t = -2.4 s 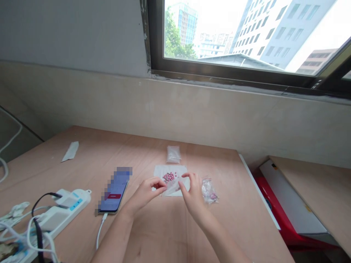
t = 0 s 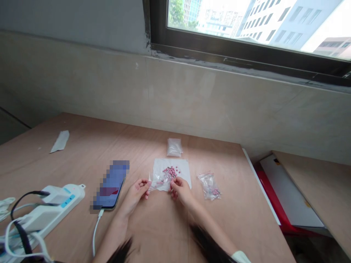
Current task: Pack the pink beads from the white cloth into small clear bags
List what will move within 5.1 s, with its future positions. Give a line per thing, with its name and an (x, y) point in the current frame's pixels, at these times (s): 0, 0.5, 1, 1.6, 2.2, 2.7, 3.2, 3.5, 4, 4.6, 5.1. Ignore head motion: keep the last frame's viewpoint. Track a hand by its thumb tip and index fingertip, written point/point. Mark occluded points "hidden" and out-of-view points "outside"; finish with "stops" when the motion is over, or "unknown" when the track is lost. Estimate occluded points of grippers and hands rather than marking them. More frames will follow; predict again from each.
small clear zip bag: (160, 182) (163, 178) (164, 176) (167, 177) (169, 175) (173, 175) (173, 181) (173, 182) (172, 181) (172, 180) (171, 190)
left hand: (152, 181)/(150, 183) (157, 173)/(153, 173) (159, 170)/(154, 169) (162, 172)/(157, 172) (162, 172)/(157, 172) (158, 173)/(155, 172) (167, 176)/(168, 181) (166, 175)/(166, 179) (171, 175)/(168, 182) (170, 173)/(169, 178) (166, 175)/(165, 178)
right hand: (170, 181)/(172, 184) (170, 180)/(173, 183) (171, 179)/(173, 182) (172, 178)/(174, 182) (173, 178)/(174, 181) (184, 170)/(183, 169) (180, 174)/(180, 177) (179, 173)/(180, 177) (174, 175)/(175, 177) (173, 172)/(177, 175) (169, 183)/(173, 186)

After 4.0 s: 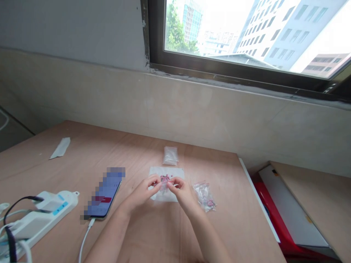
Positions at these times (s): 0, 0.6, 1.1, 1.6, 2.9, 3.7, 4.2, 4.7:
small clear zip bag: (164, 189) (164, 188) (163, 198) (160, 195) (171, 154) stops
small clear zip bag: (203, 196) (203, 196) (203, 196) (203, 196) (201, 195) (180, 196) (168, 189) (163, 183)
left hand: (163, 183)/(161, 190) (163, 181)/(161, 186) (159, 183)/(158, 186) (159, 181)/(157, 188) (146, 189)/(148, 191) (157, 185)/(161, 180) (160, 190)/(161, 191) (162, 187)/(162, 191)
right hand: (167, 183)/(168, 186) (166, 181)/(170, 184) (162, 191)/(166, 195) (165, 182)/(167, 188) (204, 201)/(203, 198) (185, 191)/(181, 192) (174, 182)/(171, 183) (163, 186)/(163, 189)

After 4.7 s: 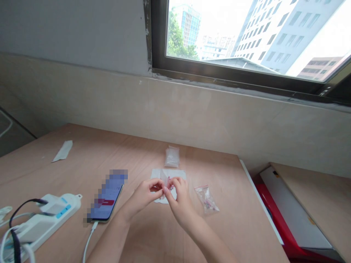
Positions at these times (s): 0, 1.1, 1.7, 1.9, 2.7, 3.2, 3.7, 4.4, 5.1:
small clear zip bag: (167, 185) (166, 189) (152, 191) (150, 190) (157, 187) (163, 188) (166, 186) (166, 185) (162, 186)
left hand: (166, 189)/(166, 192) (163, 189)/(162, 196) (145, 192)/(143, 193) (145, 191)/(141, 192) (151, 182)/(147, 185) (156, 181)/(153, 184) (159, 181)/(155, 186) (158, 180)/(155, 184) (155, 181)/(152, 186)
right hand: (166, 187)/(167, 191) (169, 188)/(166, 187) (164, 190)/(166, 190) (159, 197)/(162, 198) (165, 193)/(168, 195) (166, 193)/(168, 194) stops

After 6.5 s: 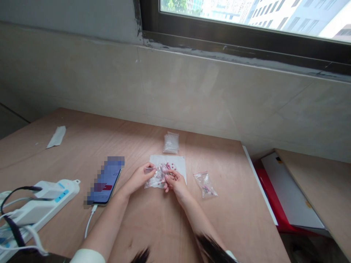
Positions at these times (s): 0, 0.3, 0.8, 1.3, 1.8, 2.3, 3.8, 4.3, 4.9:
small clear zip bag: (157, 177) (158, 180) (162, 180) (161, 188) (161, 187) (163, 182) (170, 141) stops
small clear zip bag: (206, 185) (206, 185) (206, 185) (206, 185) (206, 185) (206, 185) (206, 185) (201, 180) (167, 180)
left hand: (159, 170)/(156, 171) (154, 177)/(156, 175) (158, 170)/(157, 173) (156, 174)/(155, 178) (158, 174)/(157, 180) (162, 171)/(161, 177) (142, 174)/(144, 176) (142, 175)/(144, 176) (160, 183)/(164, 184)
right hand: (165, 176)/(166, 172) (169, 173)/(171, 172) (171, 170)/(173, 172) (170, 173)/(171, 176) (164, 174)/(167, 176) (165, 170)/(169, 172) (185, 148)/(187, 145) (204, 185)/(201, 183) (172, 177)/(170, 179)

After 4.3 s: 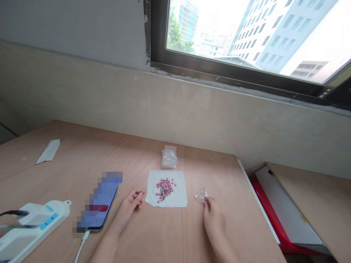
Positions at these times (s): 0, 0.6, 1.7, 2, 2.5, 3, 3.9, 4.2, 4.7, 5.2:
small clear zip bag: (202, 196) (171, 197) (168, 193) (169, 194) (165, 193) (152, 197) (158, 191) (159, 191) (167, 197) (165, 206)
left hand: (143, 193)/(144, 193) (163, 200)/(167, 201) (165, 189)/(162, 194) (167, 197)/(166, 201) (156, 190)/(157, 187) (148, 195)/(144, 201) (153, 188)/(149, 194) (154, 190)/(151, 196) (154, 192)/(157, 192) (160, 194)/(160, 196)
right hand: (206, 202)/(202, 200) (175, 194)/(172, 196) (173, 195)/(175, 200) (167, 198)/(167, 199) (173, 200)/(166, 193) (162, 199)/(165, 199) (166, 196)/(166, 193) (167, 196)/(167, 192) (176, 187)/(175, 184) (172, 191)/(175, 195)

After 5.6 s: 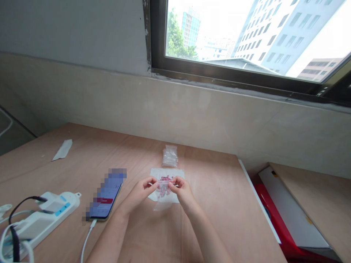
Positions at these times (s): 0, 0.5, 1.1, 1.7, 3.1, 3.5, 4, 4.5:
small clear zip bag: (163, 194) (164, 202) (162, 191) (171, 152) stops
left hand: (161, 184)/(161, 188) (163, 188)/(162, 195) (157, 181)/(157, 186) (147, 190)/(149, 191) (148, 198)/(149, 199) (148, 198)/(150, 198) (149, 199)/(152, 200) (149, 200)/(152, 202)
right hand: (167, 183)/(171, 187) (166, 188)/(170, 193) (166, 188)/(169, 193) (174, 150)/(174, 151) (191, 191)/(190, 198) (186, 192)/(189, 199) (188, 195)/(189, 198) (188, 196)/(189, 198)

